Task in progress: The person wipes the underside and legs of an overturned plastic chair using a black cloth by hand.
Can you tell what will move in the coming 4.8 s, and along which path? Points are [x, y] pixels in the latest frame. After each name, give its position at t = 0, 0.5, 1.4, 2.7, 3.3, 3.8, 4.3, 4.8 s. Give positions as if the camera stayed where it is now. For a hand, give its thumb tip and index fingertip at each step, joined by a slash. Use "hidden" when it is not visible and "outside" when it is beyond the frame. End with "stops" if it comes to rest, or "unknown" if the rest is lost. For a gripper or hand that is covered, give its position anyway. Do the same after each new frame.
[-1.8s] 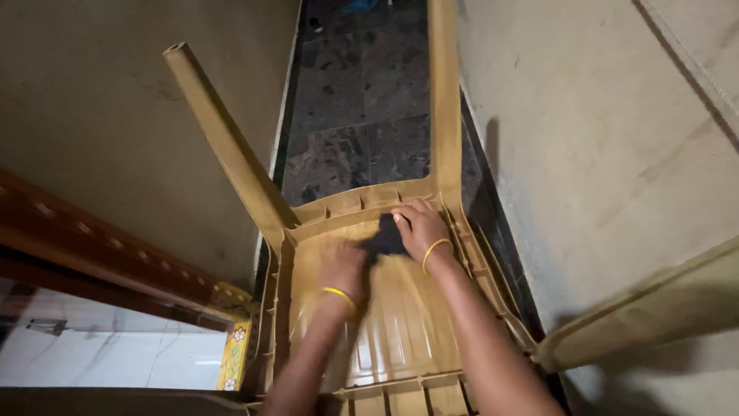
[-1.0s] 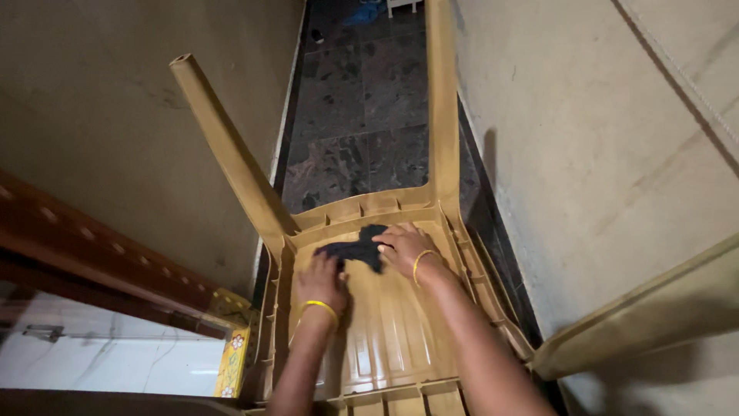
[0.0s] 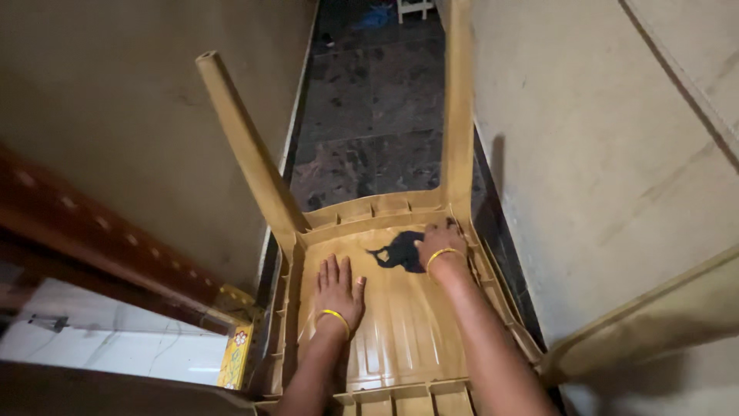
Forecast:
black cloth: [402, 251] [372, 320] [317, 239] [414, 280] [373, 268] [340, 242] [345, 240] [398, 211]
left hand: [361, 278]/[344, 256] [328, 271]/[339, 256] [332, 253]/[329, 245] [347, 257]/[333, 240] [350, 254]/[338, 240] [348, 257]/[336, 246] [345, 255]/[333, 240] [347, 256]/[335, 239]
right hand: [418, 244]/[429, 232] [357, 299]/[370, 306] [457, 216]/[461, 216] [439, 215]/[441, 213] [372, 235]/[375, 227] [315, 228]/[326, 227] [314, 228]/[327, 231] [398, 203]/[397, 201]

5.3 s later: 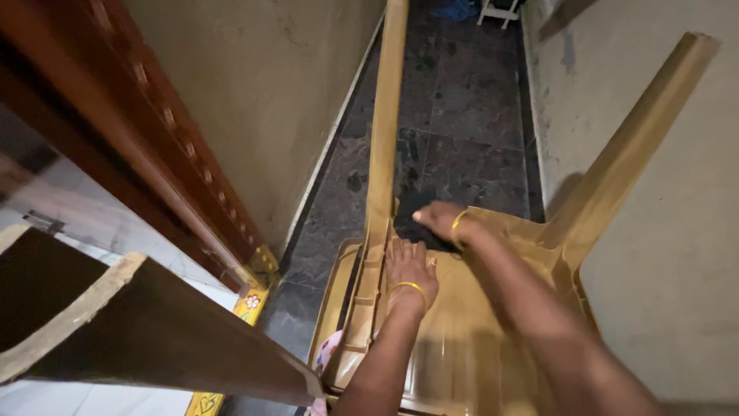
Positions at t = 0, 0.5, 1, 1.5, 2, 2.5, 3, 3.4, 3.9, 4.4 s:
black cloth: [416, 224] [448, 224] [524, 221] [459, 220] [589, 205] [495, 228] [528, 198] [543, 225] [502, 242] [503, 240]
right hand: [414, 217]/[424, 222] [462, 227]/[460, 218] [527, 199]/[524, 190] [461, 225]/[468, 236] [588, 189]/[589, 193] [492, 228]/[498, 230] [554, 195]/[555, 192] [592, 193]/[597, 190] [526, 238]/[535, 249] [531, 231]/[538, 235]

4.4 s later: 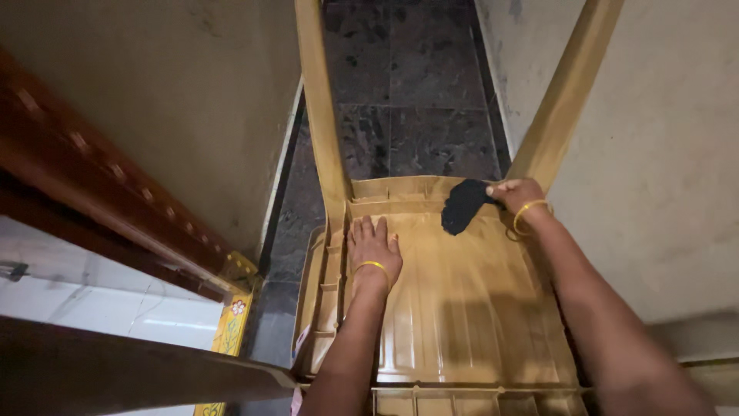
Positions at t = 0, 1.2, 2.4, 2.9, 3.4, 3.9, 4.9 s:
black cloth: [465, 205] [482, 219] [338, 358] [514, 367] [449, 302] [359, 223] [481, 236]
left hand: [393, 237]/[380, 217] [391, 236]/[377, 217] [352, 243]/[336, 224] [357, 254]/[337, 226] [348, 242]/[338, 222] [347, 240]/[337, 222] [358, 252]/[335, 219]
right hand: [490, 191]/[498, 193] [490, 235]/[484, 226] [363, 375]/[361, 370] [545, 369]/[535, 375] [441, 288]/[430, 268] [363, 268]/[357, 246] [471, 249]/[491, 237]

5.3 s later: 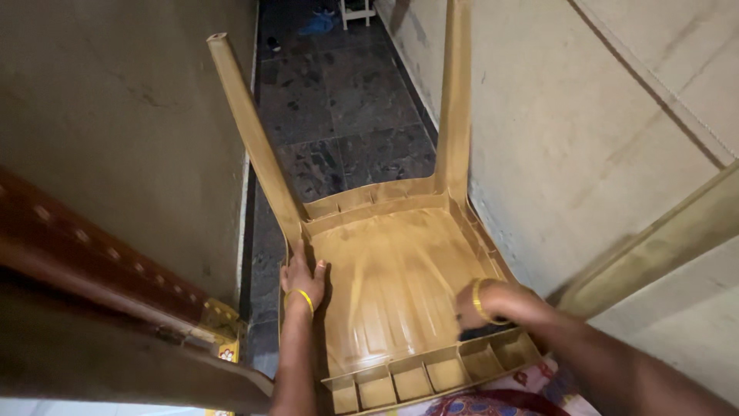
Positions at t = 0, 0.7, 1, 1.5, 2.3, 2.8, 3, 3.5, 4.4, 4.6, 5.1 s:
black cloth: [476, 332] [364, 272] [369, 248] [332, 228] [318, 274] [273, 239] [275, 242] [290, 238] [362, 234] [359, 230] [410, 249]
left hand: [323, 263]/[298, 241] [307, 266]/[294, 252] [396, 266]/[385, 255] [348, 244]/[338, 234] [299, 251]/[298, 253] [298, 232]/[294, 240] [290, 241]/[285, 241] [265, 229]/[272, 222] [348, 261]/[337, 232] [368, 262]/[355, 238] [361, 248]/[349, 232]
right hand: [459, 331]/[472, 321] [422, 204]/[420, 202] [422, 211]/[421, 205] [418, 215]/[416, 210] [416, 219]/[411, 215] [418, 217]/[412, 216] [415, 219]/[410, 219] [413, 219]/[408, 217] [419, 204]/[415, 201] [425, 198]/[422, 194] [410, 202]/[411, 203]

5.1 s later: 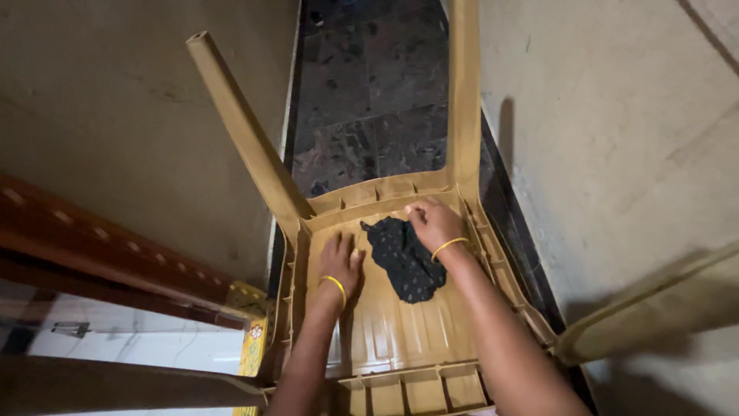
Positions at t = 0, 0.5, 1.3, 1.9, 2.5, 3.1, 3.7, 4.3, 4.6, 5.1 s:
black cloth: [405, 259] [405, 259] [468, 216] [496, 214] [479, 231] [494, 282] [491, 269] [474, 255] [460, 212] [479, 271]
left hand: [359, 251]/[349, 233] [357, 250]/[348, 233] [359, 254]/[347, 237] [357, 259]/[344, 241] [402, 274]/[397, 249] stops
right hand: [408, 208]/[410, 208] [405, 243]/[397, 239] [463, 217]/[480, 210] [498, 213]/[519, 194] [473, 237]/[487, 235] [506, 287]/[508, 255] [512, 254]/[505, 247] [448, 284]/[452, 259] [444, 229]/[435, 210] [477, 302]/[471, 290]

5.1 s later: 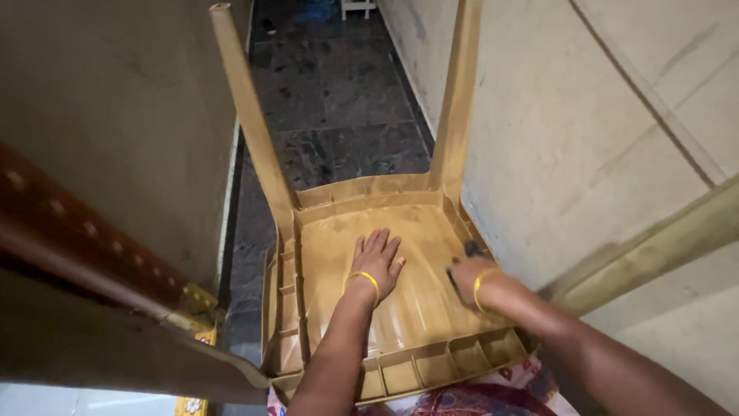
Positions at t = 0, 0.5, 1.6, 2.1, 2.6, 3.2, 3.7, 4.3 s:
black cloth: [466, 261] [465, 189] hidden hidden hidden [411, 178] [388, 186] [328, 200]
left hand: [402, 260]/[396, 238] [402, 249]/[395, 226] [393, 231]/[379, 209] stops
right hand: [467, 287]/[459, 278] [502, 178]/[491, 164] unknown

